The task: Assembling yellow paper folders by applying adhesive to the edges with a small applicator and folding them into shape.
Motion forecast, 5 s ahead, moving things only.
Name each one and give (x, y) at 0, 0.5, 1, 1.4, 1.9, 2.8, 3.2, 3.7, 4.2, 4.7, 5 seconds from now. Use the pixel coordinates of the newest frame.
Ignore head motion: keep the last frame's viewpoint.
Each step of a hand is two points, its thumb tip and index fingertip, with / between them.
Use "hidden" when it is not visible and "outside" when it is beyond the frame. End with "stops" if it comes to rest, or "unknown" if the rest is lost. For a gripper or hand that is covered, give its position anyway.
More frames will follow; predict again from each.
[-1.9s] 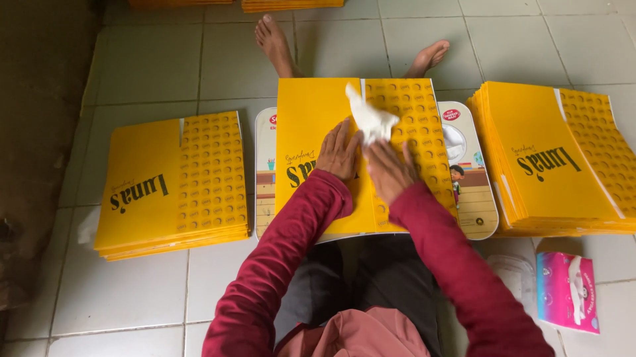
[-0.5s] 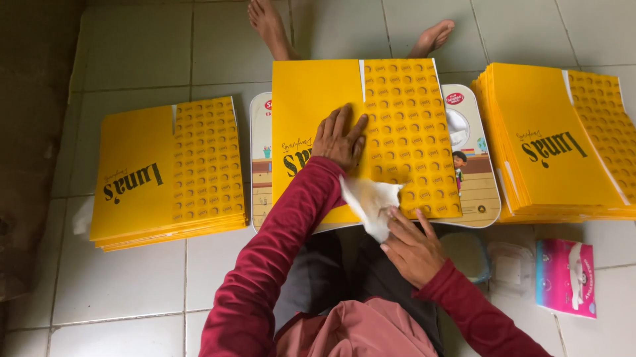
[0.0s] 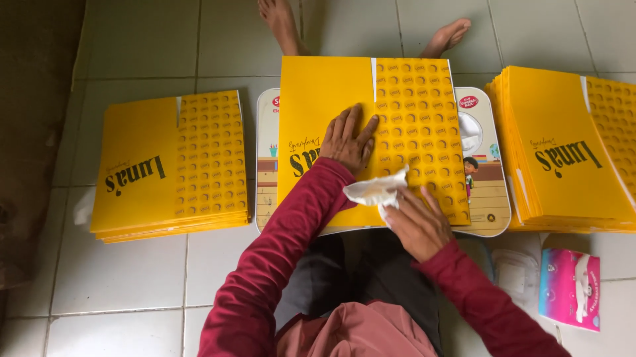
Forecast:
crumpled white tissue: (380, 190) (381, 137) (375, 165) (388, 71) (474, 106) (481, 101) stops
left hand: (371, 139)/(375, 116) (368, 137)/(373, 114) (368, 139)/(372, 113) (371, 141)/(371, 114) (378, 146)/(379, 119) (378, 150)/(373, 126) (375, 156)/(370, 124) stops
right hand: (387, 217)/(384, 206) (384, 165)/(383, 156) (380, 180)/(376, 174) (394, 105)/(389, 94) (465, 129)/(457, 129) (390, 179)/(396, 143) (424, 78)/(444, 70) (429, 80)/(438, 75) (434, 80)/(444, 69) (437, 78)/(446, 63) (437, 78)/(446, 63)

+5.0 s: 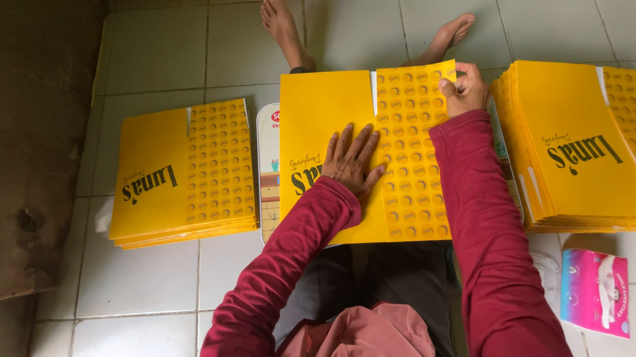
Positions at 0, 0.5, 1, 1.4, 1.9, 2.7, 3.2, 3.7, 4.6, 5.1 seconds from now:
crumpled white tissue: (488, 110) (488, 110) (477, 126) (394, 159) (387, 136) (389, 124) (393, 220) (387, 174) (461, 118) (471, 131)
left hand: (384, 165)/(375, 132) (379, 152)/(380, 130) (380, 154)/(379, 129) (366, 143)/(378, 133) (363, 146)/(377, 131) (362, 144)/(374, 115) (374, 152)/(379, 126) stops
right hand: (444, 84)/(453, 68) (443, 84)/(455, 61) (485, 131)/(487, 115) (400, 184)/(385, 171) (383, 155)/(373, 145) (381, 145)/(376, 135) (399, 250)/(386, 233) (388, 198)/(377, 185) (462, 132)/(457, 124) (477, 150)/(503, 105)

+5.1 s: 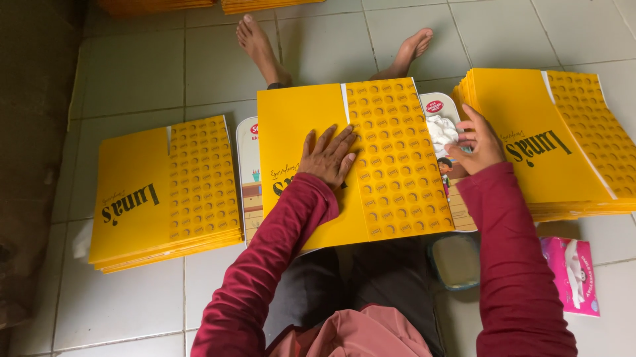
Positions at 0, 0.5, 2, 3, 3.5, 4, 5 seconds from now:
yellow Luna's paper folder: (351, 164) (352, 163) (153, 171) hidden hidden hidden hidden
stack of yellow Luna's folders: (167, 192) (167, 192) (167, 192) (177, 180) (167, 216) (101, 250) (165, 220)
left hand: (353, 154)/(353, 134) (352, 154)/(353, 134) (74, 256)/(51, 244) (127, 227)/(109, 224) (95, 261)/(94, 272) (75, 318)/(67, 327) (102, 241)/(90, 249)
right hand: (447, 149)/(466, 106) (444, 144)/(445, 137) (220, 245)/(190, 244) (229, 209)/(241, 192) (213, 217)/(249, 208) (173, 251)/(203, 224) (204, 239)/(235, 229)

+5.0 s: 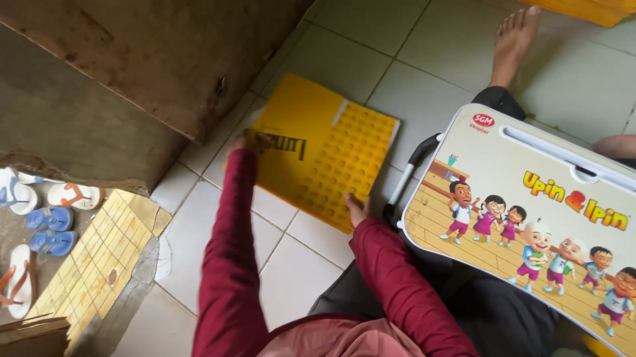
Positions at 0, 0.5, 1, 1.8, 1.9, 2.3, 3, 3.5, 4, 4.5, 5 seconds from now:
stack of yellow Luna's folders: (320, 151) (328, 149) (328, 148) (333, 152) (332, 153) (329, 155) (301, 118) (227, 122) (316, 142) (321, 152) (322, 154)
left hand: (270, 138)/(258, 138) (240, 157)/(240, 165) (237, 166)/(246, 170) (309, 195)/(300, 192) (309, 196)/(300, 192) (307, 198)/(299, 193) (275, 166)/(259, 162) (99, 87)/(75, 57) (264, 125)/(248, 118) (279, 126)/(264, 121) (275, 127)/(264, 125)
right hand: (341, 187)/(364, 193) (348, 185)/(372, 192) (354, 198)/(379, 189) (362, 203)/(382, 192) (362, 204)/(382, 193) (360, 206)/(379, 194) (342, 194)/(354, 167) (360, 165)/(372, 153) (344, 181)/(368, 188) (353, 192)/(376, 184) (349, 191)/(378, 181)

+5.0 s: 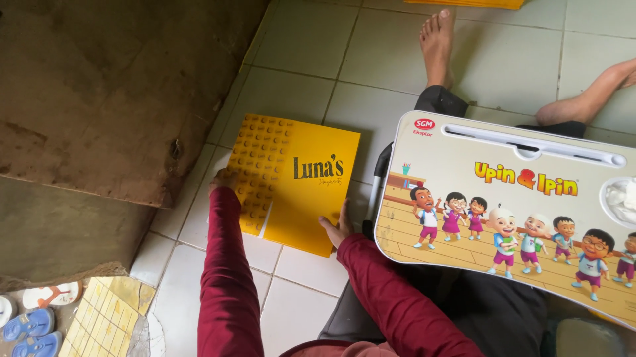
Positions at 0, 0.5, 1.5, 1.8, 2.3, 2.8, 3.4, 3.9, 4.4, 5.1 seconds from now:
yellow Luna's paper folder: hidden outside outside outside (551, 210) (536, 200) (557, 195) stops
thin glue applicator stick: hidden hidden hidden hidden hidden hidden hidden outside outside (627, 347)
left hand: (238, 170)/(227, 170) (248, 149)/(220, 148) outside outside (416, 235)/(413, 202) (472, 281)/(482, 273) (496, 264)/(503, 250) (498, 263)/(499, 244) stops
right hand: (322, 212)/(348, 195) (318, 240)/(328, 208) outside outside (555, 306)/(556, 293) (570, 301)/(580, 288) outside outside outside (618, 347)/(628, 341)

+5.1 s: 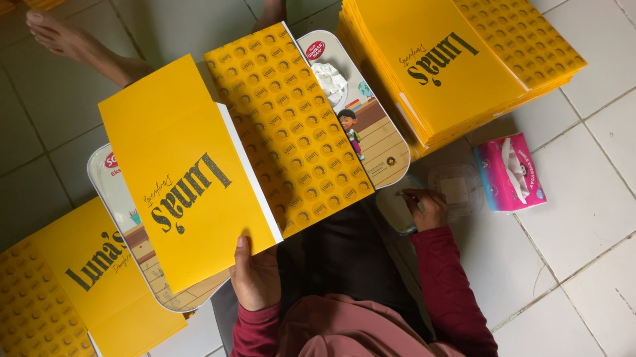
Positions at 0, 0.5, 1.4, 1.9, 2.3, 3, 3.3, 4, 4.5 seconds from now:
thin glue applicator stick: (408, 195) (414, 191) (396, 207) (397, 206) (397, 217) (352, 222) (319, 220) (307, 236) (295, 194)
left hand: (242, 242)/(243, 220) (240, 242)/(241, 220) (239, 245)/(243, 223) (251, 243)/(249, 226) (265, 239)/(252, 226) (271, 248)/(281, 245) (275, 250)/(276, 238) stops
right hand: (406, 199)/(406, 191) (431, 192)/(431, 187) (411, 205)/(408, 199) (411, 205)/(410, 199) (405, 212)/(405, 210) (367, 214)/(366, 202) (330, 217)/(326, 210) (324, 228)/(316, 224) (313, 188)/(309, 184)

